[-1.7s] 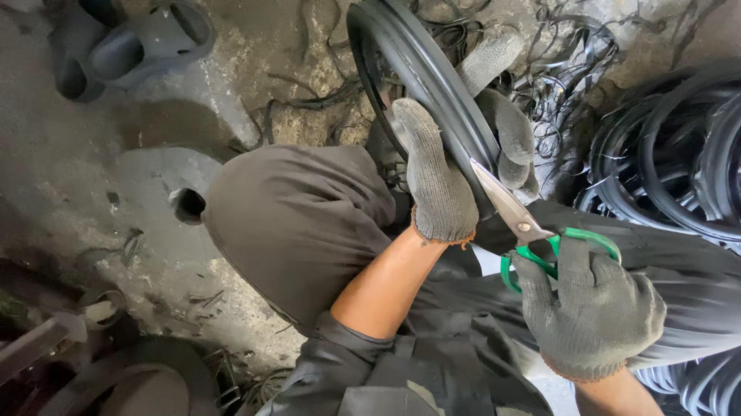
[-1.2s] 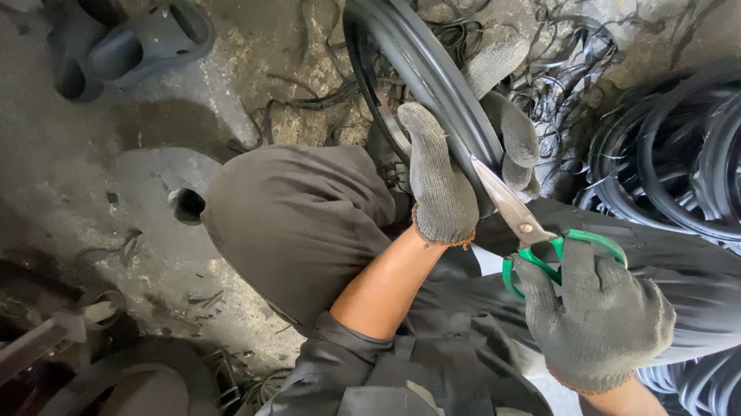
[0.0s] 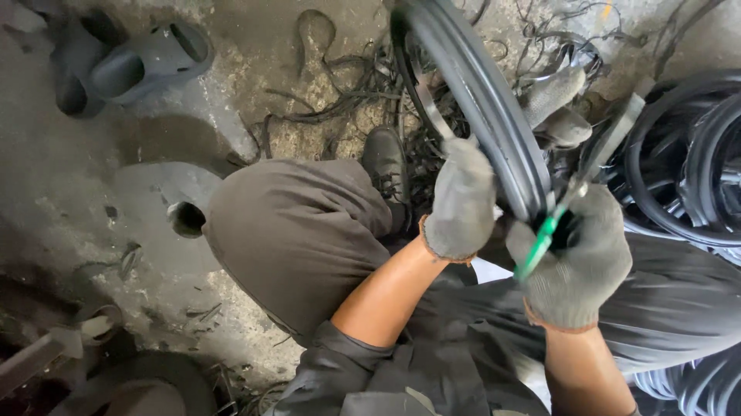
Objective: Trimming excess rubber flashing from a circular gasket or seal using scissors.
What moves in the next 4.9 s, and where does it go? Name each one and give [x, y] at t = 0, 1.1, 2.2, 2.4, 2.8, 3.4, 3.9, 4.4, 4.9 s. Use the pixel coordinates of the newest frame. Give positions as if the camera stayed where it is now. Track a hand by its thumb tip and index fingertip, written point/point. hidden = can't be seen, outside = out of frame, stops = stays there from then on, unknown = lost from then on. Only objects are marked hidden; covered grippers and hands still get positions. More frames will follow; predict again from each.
black rubber ring gasket: [477, 106] [417, 126] [412, 117] [412, 118] [421, 117] [419, 115] [421, 113] [414, 110] [415, 109]
green-handled scissors: [567, 202] [519, 254] [524, 248] [522, 248] [524, 244] [518, 239] [535, 247] [526, 244] [525, 245]
left hand: [491, 175]/[480, 144] [365, 112]/[453, 66] [359, 204]/[402, 182] [361, 210]/[403, 188] [363, 216]/[404, 193] [367, 219]/[406, 196] [373, 221]/[411, 198] [378, 217]/[414, 194] [379, 215]/[413, 192]
right hand: [518, 224]/[556, 208] [507, 284]/[552, 256] [510, 273]/[561, 247] [508, 274]/[562, 247] [520, 273]/[555, 252] [506, 264]/[557, 236] [536, 270]/[559, 253] [519, 271]/[559, 245] [517, 272]/[556, 246]

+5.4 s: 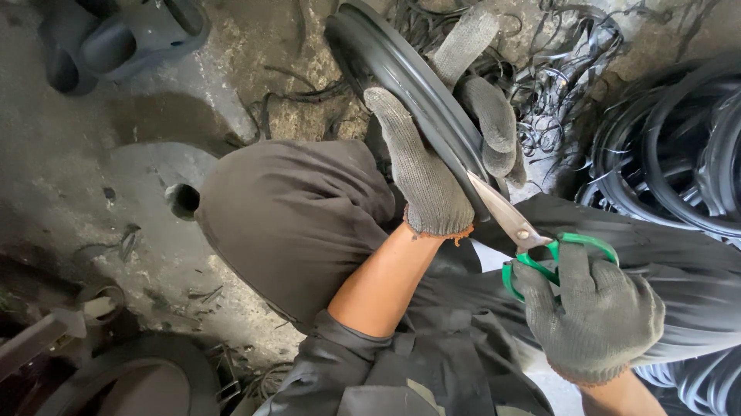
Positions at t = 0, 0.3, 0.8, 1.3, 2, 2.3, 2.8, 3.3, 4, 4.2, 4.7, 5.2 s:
black rubber ring gasket: [417, 98] [417, 100] [423, 96] [421, 93] [444, 102] [452, 96] [453, 135] [433, 127] [422, 118] [419, 120] [420, 118] [414, 115]
green-handled scissors: [526, 237] [526, 238] [528, 236] [528, 234] [596, 190] [560, 183] [534, 238] [573, 248] [509, 241] [512, 240] [533, 252] [523, 250]
left hand: [381, 210]/[414, 186] [382, 150]/[427, 123] [394, 113]/[441, 87] [409, 118]/[444, 92] [420, 120]/[469, 103] [434, 120]/[494, 119] [383, 119]/[488, 88] [370, 105]/[468, 64] [370, 106]/[469, 53] [372, 105]/[467, 54] [381, 175]/[427, 154] [368, 193]/[410, 173]
right hand: [514, 261]/[565, 241] [512, 259]/[564, 241] [516, 256]/[567, 234] [516, 265]/[570, 239] [579, 220]/[578, 193] [531, 219]/[565, 196] [494, 250]/[538, 225] [550, 277]/[560, 232] [495, 264]/[544, 242] [498, 261]/[549, 240] [525, 272]/[555, 258] [511, 275]/[551, 249]

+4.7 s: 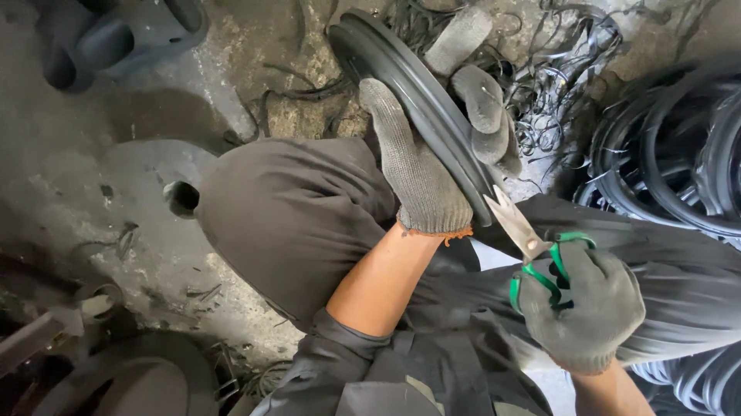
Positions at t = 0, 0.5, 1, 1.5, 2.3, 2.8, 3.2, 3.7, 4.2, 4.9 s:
black rubber ring gasket: [417, 110] [411, 107] [413, 106] [414, 96] [421, 95] [418, 93] [422, 94] [447, 97] [421, 129] [401, 122]
green-handled scissors: [533, 246] [523, 244] [525, 241] [527, 235] [523, 233] [522, 225] [588, 226] [537, 207] [519, 213] [515, 246]
left hand: [378, 170]/[424, 147] [365, 187]/[407, 166] [363, 191]/[405, 171] [369, 194]/[409, 175] [389, 207]/[426, 189] [392, 206]/[429, 190] [405, 109]/[463, 84] [410, 109]/[487, 117] [352, 90]/[436, 45] [329, 91]/[414, 21]
right hand: [525, 267]/[555, 253] [510, 270]/[551, 244] [510, 265]/[564, 239] [512, 262]/[569, 241] [504, 263]/[557, 239] [507, 252]/[565, 224] [580, 249]/[578, 218] [492, 229]/[533, 200] [498, 238]/[524, 233] [505, 274]/[545, 251]

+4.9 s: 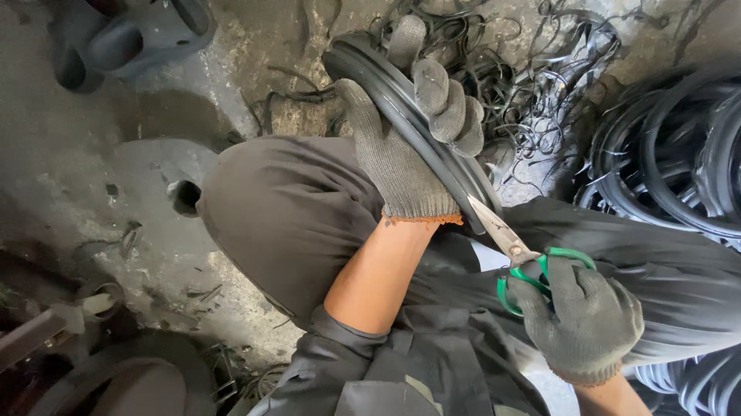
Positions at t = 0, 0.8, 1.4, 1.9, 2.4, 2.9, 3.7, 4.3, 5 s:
black rubber ring gasket: [411, 127] [412, 122] [414, 121] [407, 121] [405, 118] [405, 113] [409, 109] [413, 104] [416, 101]
green-handled scissors: [519, 253] [523, 248] [529, 253] [525, 247] [525, 246] [527, 246] [526, 244] [527, 239] [526, 236]
left hand: [343, 96]/[426, 32] [344, 99]/[438, 38] [350, 99]/[436, 88] [348, 91]/[437, 111] [350, 94]/[435, 98] [377, 157]/[426, 158] [361, 210]/[407, 206] [362, 223]/[409, 212] [372, 105]/[481, 63]
right hand: [509, 281]/[549, 259] [511, 274]/[563, 255] [520, 278]/[558, 258] [515, 273]/[564, 250] [512, 270]/[564, 245] [513, 273]/[565, 243] [516, 270]/[567, 246] [517, 269]/[569, 240] [518, 263]/[567, 241]

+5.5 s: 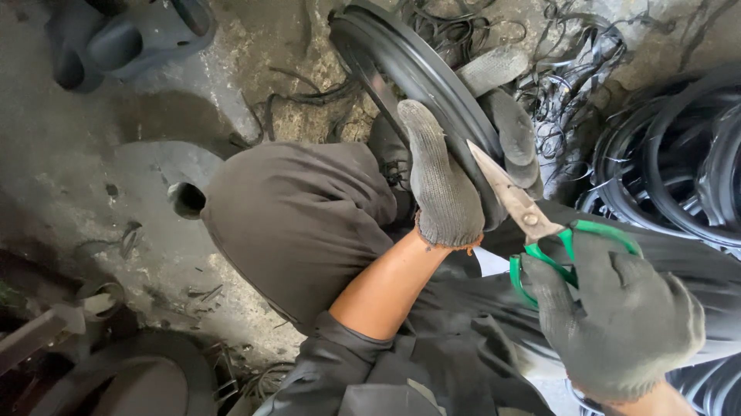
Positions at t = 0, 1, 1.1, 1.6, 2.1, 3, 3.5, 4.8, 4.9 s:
black rubber ring gasket: [424, 99] [436, 105] [436, 104] [433, 106] [473, 114] [488, 128] [488, 138] [443, 109] [445, 111]
green-handled scissors: [533, 223] [540, 242] [542, 242] [534, 232] [596, 211] [532, 246] [521, 251] [540, 249] [537, 244]
left hand: [403, 111]/[505, 84] [427, 123]/[475, 100] [429, 120]/[479, 100] [432, 120]/[491, 107] [449, 109]/[506, 92] [384, 29]/[563, 13] [396, 68]/[552, 62] [346, 52]/[504, 10] [349, 54]/[511, 16]
right hand: [524, 249]/[575, 237] [526, 276]/[571, 247] [525, 278]/[582, 243] [524, 270]/[569, 240] [545, 246]/[587, 214] [508, 279]/[562, 257] [504, 275]/[561, 260] [531, 279]/[557, 262] [526, 275]/[566, 251]

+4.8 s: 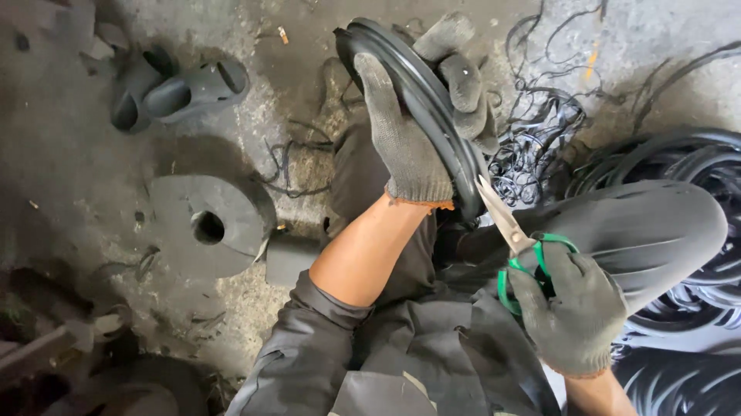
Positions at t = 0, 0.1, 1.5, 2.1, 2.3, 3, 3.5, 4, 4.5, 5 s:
black rubber ring gasket: [421, 109] [423, 110] [436, 100] [440, 100] [442, 104] [467, 107] [448, 132] [437, 116] stops
green-handled scissors: [518, 240] [514, 237] [516, 228] [519, 223] [519, 220] [534, 203] [509, 209] [508, 240] [506, 232] [514, 244]
left hand: [355, 72]/[455, 43] [357, 73]/[459, 46] [391, 69]/[460, 66] [402, 85]/[461, 74] [406, 85]/[450, 54] [433, 99]/[478, 86] [378, 74]/[464, 68] [363, 70]/[453, 55] [364, 65]/[446, 53] [363, 69]/[455, 60]
right hand: [513, 267]/[533, 251] [508, 265]/[539, 241] [504, 260]/[546, 233] [506, 253]/[548, 230] [506, 251]/[547, 229] [484, 232]/[540, 199] [480, 239]/[514, 212] [498, 267]/[534, 244] [491, 257]/[534, 241] [508, 269]/[531, 246]

